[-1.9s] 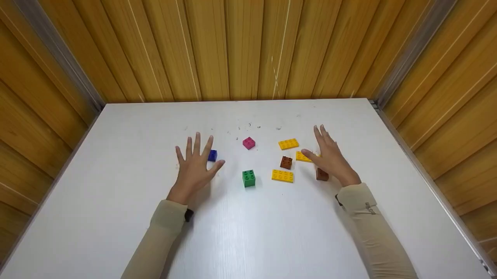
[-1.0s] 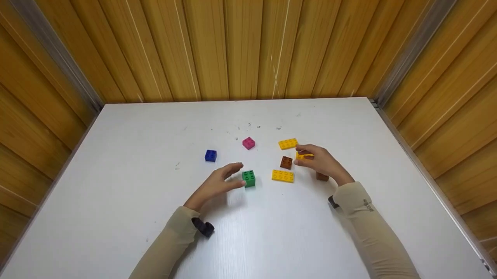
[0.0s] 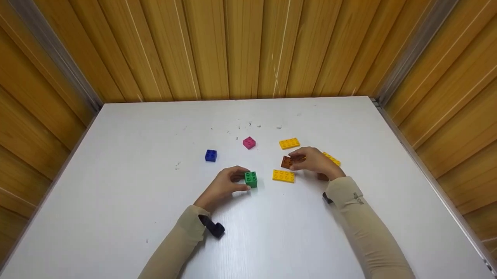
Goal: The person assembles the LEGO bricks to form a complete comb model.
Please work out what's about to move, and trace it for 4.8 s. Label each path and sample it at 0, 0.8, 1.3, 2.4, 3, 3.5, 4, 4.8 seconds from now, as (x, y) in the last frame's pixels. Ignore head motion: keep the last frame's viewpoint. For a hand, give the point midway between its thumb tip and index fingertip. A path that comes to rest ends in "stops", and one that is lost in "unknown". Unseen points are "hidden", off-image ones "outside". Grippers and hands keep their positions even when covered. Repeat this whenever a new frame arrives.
brown square LEGO brick: (287, 162) (285, 163) (284, 161) (267, 163) (259, 167) (254, 172) (252, 174) (251, 176)
right hand: (294, 164) (289, 165) (287, 164) (271, 166) (263, 171) (257, 176) (256, 178) (255, 179)

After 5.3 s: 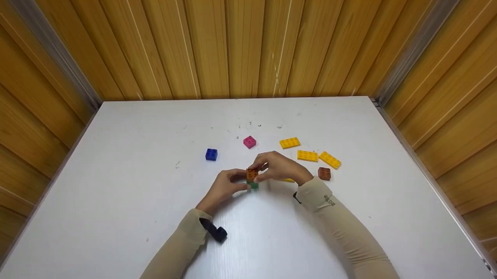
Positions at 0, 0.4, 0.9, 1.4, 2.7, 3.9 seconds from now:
right hand: (256, 179) (256, 179) (257, 179) (257, 179) (269, 162) (289, 145)

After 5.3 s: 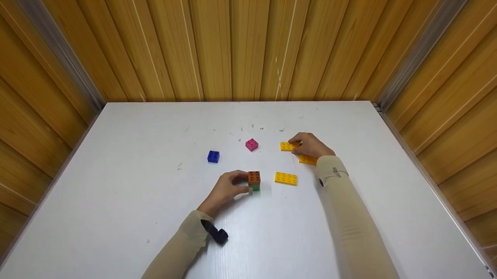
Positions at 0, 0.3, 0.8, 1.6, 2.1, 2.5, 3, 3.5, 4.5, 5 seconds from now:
yellow flat LEGO plate: (290, 146) (289, 147) (289, 148) (283, 150) (278, 155) (271, 159) (263, 166) (261, 172) stops
right hand: (294, 149) (294, 150) (292, 151) (286, 153) (283, 158) (275, 163) (268, 172) (264, 176) stops

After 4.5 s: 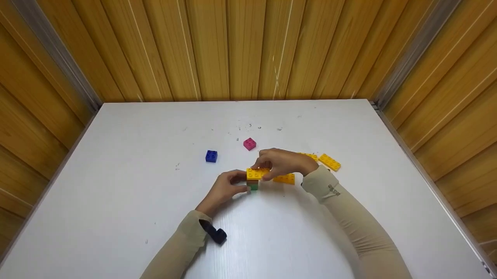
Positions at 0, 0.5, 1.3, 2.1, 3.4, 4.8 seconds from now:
right hand: (262, 179) (262, 179) (262, 179) (262, 179) (259, 158) (257, 145)

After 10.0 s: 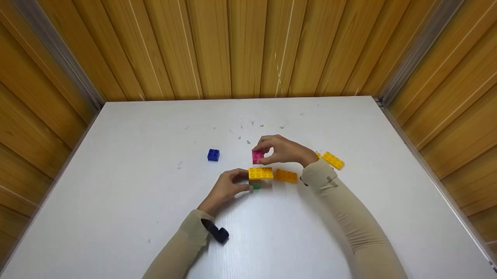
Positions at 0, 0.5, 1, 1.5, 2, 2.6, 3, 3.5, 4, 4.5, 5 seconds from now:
pink square LEGO brick: (258, 157) (256, 162) (255, 168) stops
right hand: (260, 161) (258, 167) (258, 172) (258, 173) stops

